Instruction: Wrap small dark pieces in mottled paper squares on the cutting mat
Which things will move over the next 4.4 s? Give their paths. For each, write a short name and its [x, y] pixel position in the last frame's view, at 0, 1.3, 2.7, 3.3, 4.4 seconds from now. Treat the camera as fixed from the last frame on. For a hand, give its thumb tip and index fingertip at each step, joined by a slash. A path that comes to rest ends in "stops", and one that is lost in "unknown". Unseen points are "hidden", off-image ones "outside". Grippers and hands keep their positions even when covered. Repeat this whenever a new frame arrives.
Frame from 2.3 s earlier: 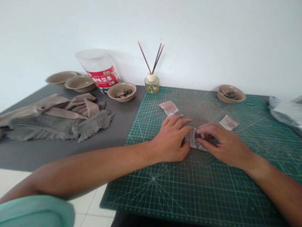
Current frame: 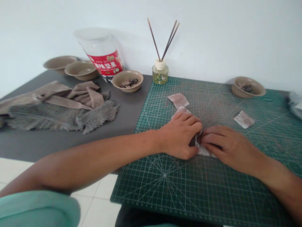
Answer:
small dark round piece: [199, 139] [202, 138] [201, 146] [211, 138] [200, 141]
right hand: [208, 143]/[202, 147] [211, 142]/[205, 145] [210, 149]/[207, 152] [213, 144]/[209, 148] [206, 144]/[203, 148]

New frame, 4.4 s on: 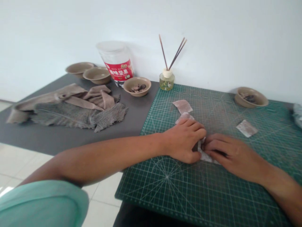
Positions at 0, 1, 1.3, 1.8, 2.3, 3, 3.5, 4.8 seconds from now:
small dark round piece: [203, 146] [206, 148] [213, 146] [204, 150] [209, 141] [206, 143] [214, 140] [205, 142]
right hand: [209, 149]/[205, 153] [209, 149]/[205, 152] [213, 150]/[211, 154] [212, 152]/[208, 156] [214, 147]/[211, 150] [214, 148]/[210, 150] [215, 146]/[213, 150] [214, 146]/[210, 149]

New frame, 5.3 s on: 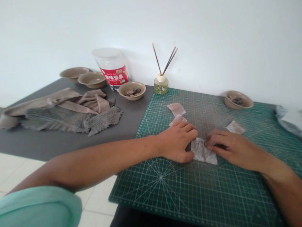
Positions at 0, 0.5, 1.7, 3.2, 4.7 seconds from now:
small dark round piece: [206, 144] [201, 156] [198, 154] [202, 153] [205, 159]
left hand: [192, 155]/[193, 143] [193, 156]/[194, 143] [192, 156]/[193, 143] [200, 160]/[201, 149] [200, 161]/[199, 146]
right hand: [206, 150]/[206, 154] [206, 156]/[205, 161] [205, 157]/[202, 162] [207, 158]/[203, 160] [211, 161]/[207, 165]

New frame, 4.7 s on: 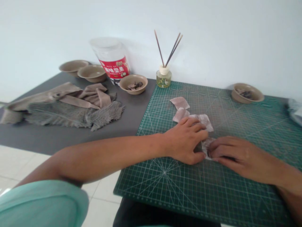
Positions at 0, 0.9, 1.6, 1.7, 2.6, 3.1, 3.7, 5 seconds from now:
small dark round piece: [209, 153] [209, 142] [210, 141] [218, 145] [208, 139] [210, 148] [206, 139] [211, 152]
right hand: [215, 155]/[211, 159] [215, 149]/[210, 152] [217, 148]/[212, 151] [219, 151]/[214, 154] [214, 147]/[211, 149] [214, 153]/[211, 157] [212, 144]/[208, 146] [214, 155]/[210, 158]

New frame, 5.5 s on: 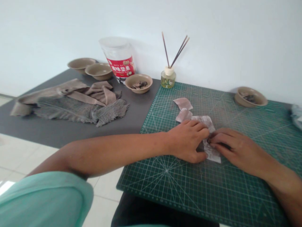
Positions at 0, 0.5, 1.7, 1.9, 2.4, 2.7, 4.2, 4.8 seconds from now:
small dark round piece: [209, 141] [215, 155] [211, 143] [211, 151] [208, 142] [207, 145] [208, 147] [216, 155]
right hand: [217, 147]/[213, 149] [217, 155]/[215, 159] [216, 149]/[213, 151] [218, 154]/[213, 157] [215, 148]/[211, 150] [214, 150]/[211, 152] [215, 154]/[210, 155] [218, 159]/[211, 156]

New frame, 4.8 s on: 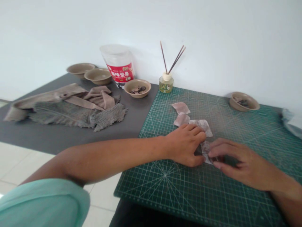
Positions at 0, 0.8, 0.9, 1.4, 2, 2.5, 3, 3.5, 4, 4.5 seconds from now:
small dark round piece: [213, 159] [246, 134] [246, 133] [242, 133] [234, 134] [218, 128] [219, 131] [218, 135] [205, 150] [207, 147]
right hand: [215, 163]/[208, 160] [252, 133]/[245, 128] [253, 133]/[245, 126] [249, 133]/[242, 126] [238, 134]/[234, 127] [225, 130]/[221, 127] [224, 133]/[221, 131] [223, 138]/[222, 135] [209, 154]/[207, 156] [210, 153]/[210, 156]

